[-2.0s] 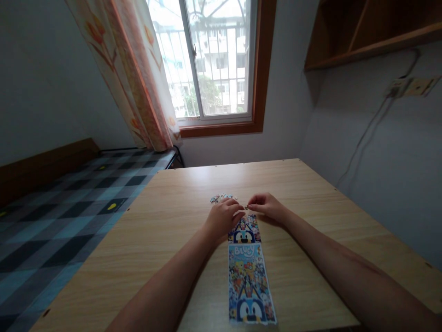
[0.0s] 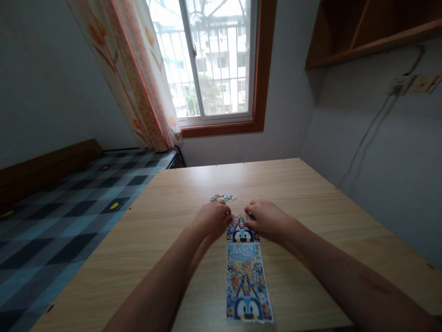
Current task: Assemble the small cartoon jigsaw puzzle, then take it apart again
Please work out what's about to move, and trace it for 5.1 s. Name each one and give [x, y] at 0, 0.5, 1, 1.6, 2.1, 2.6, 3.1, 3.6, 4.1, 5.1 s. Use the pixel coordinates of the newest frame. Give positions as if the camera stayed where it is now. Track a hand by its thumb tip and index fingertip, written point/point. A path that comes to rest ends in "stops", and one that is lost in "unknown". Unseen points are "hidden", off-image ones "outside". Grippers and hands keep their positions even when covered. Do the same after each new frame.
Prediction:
small jigsaw piece: [233, 218] [233, 216] [233, 215] [233, 213] [228, 203] [212, 195] hidden hidden hidden hidden
left hand: [230, 216]/[230, 218] [230, 218]/[230, 218] [230, 218]/[231, 215] [230, 216]/[228, 216] [226, 206]/[227, 207] [211, 193]/[213, 193] [213, 195]/[217, 194] [214, 196]/[216, 193] [221, 198]/[223, 197] [241, 216]/[243, 216]

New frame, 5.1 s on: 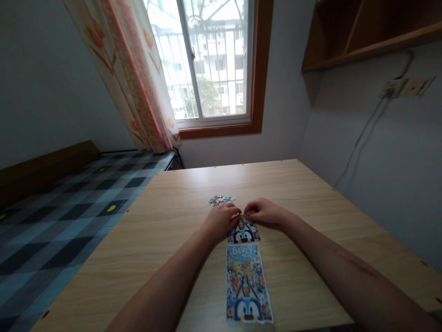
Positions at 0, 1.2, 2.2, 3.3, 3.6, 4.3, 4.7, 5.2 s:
small jigsaw piece: hidden hidden hidden [244, 214] [244, 208] [242, 206] [240, 206] [224, 200]
left hand: [240, 217]/[242, 217] [239, 222]/[244, 223] [238, 225]/[243, 226] [237, 223]/[243, 225] [228, 204]/[231, 205] [222, 198]/[223, 199] [239, 209]/[239, 209] [222, 199]/[224, 200]
right hand: [248, 218]/[244, 216] [248, 217]/[244, 217] [249, 216]/[245, 217] [249, 212]/[245, 213] [248, 208]/[244, 209] [246, 206]/[243, 207] [243, 206]/[241, 207] [247, 203]/[242, 202]

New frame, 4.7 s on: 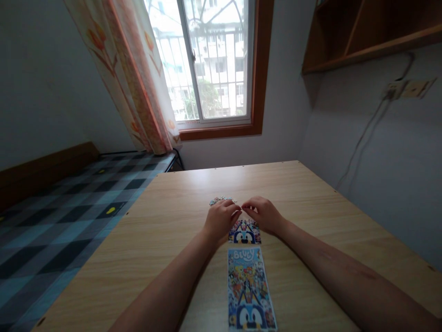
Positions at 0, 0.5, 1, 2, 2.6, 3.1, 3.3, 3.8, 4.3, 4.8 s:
small jigsaw piece: [241, 208] [225, 202] hidden hidden hidden hidden hidden hidden hidden hidden
small jigsaw piece: hidden hidden [246, 209] [241, 207] [222, 201] hidden hidden hidden hidden hidden
left hand: [240, 211]/[240, 212] [223, 202]/[225, 203] [227, 203]/[229, 204] [237, 210]/[238, 206] [223, 202]/[224, 195] [235, 222]/[232, 224] stops
right hand: [244, 209]/[242, 210] [249, 205]/[243, 205] [247, 206]/[245, 207] [245, 207]/[243, 204] [249, 206]/[243, 204] [248, 218]/[250, 221] [252, 227]/[256, 227] [253, 228]/[248, 223] [251, 222]/[250, 223] [251, 223]/[250, 223]

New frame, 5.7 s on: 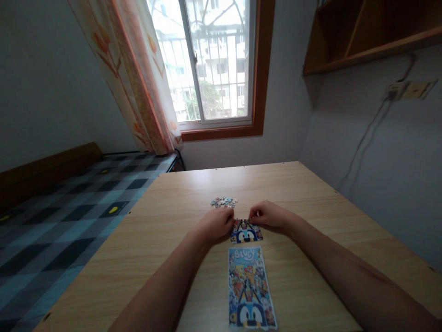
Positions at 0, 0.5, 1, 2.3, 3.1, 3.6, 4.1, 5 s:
left hand: [233, 220]/[231, 223] [233, 220]/[231, 223] [233, 219]/[232, 223] [233, 218]/[236, 219] [230, 220]/[235, 220] [234, 217]/[237, 217] [239, 214]/[238, 213] [214, 199]/[218, 195]
right hand: [251, 222]/[251, 223] [251, 222]/[250, 223] [252, 223]/[250, 223] [250, 220]/[251, 221] [250, 218]/[253, 219] [248, 210]/[247, 211] [242, 214]/[243, 216] [246, 207]/[246, 209]

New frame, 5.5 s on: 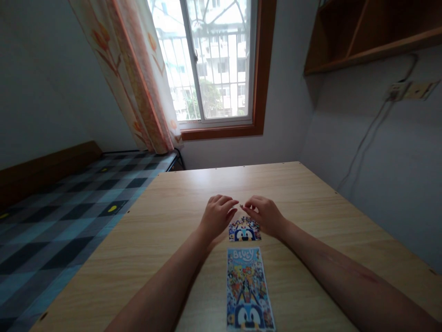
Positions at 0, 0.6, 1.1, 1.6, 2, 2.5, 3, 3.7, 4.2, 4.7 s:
small jigsaw piece: [242, 206] [224, 204] hidden hidden hidden hidden hidden hidden hidden hidden
small jigsaw piece: hidden hidden hidden hidden hidden hidden hidden [242, 212] [237, 207] [219, 200]
left hand: [235, 209]/[239, 203] [224, 204]/[225, 205] [215, 202]/[215, 199] [219, 202]/[221, 196] [239, 213]/[240, 210] [239, 215]/[241, 210] [240, 215]/[242, 215] [242, 214]/[245, 217] [236, 209]/[238, 211] [219, 200]/[219, 201]
right hand: [244, 209]/[246, 211] [246, 210]/[244, 212] [251, 219]/[249, 219] [252, 220]/[251, 219] [246, 216]/[245, 214] [245, 214]/[244, 210] [246, 214]/[247, 210] [244, 212]/[249, 210] [246, 210]/[250, 207] [248, 208]/[250, 207]

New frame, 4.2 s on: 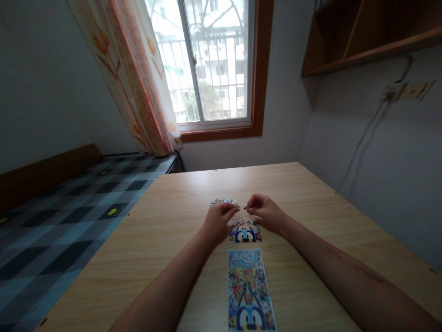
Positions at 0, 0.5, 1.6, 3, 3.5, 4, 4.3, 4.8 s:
small jigsaw piece: [238, 208] [220, 201] hidden hidden hidden hidden hidden hidden
small jigsaw piece: hidden hidden hidden [250, 219] [246, 216] [243, 210] stops
left hand: [236, 210]/[238, 212] [219, 201]/[219, 202] [234, 209]/[236, 206] [238, 218]/[243, 218] [232, 222]/[239, 225] [232, 214]/[240, 211] [237, 215]/[240, 209] [236, 212]/[237, 214]
right hand: [247, 211]/[251, 208] [248, 209]/[251, 208] [247, 212]/[246, 209] [257, 220]/[255, 221] [254, 216]/[250, 216] [248, 210]/[245, 210] [243, 212]/[242, 209] [244, 213]/[242, 208]

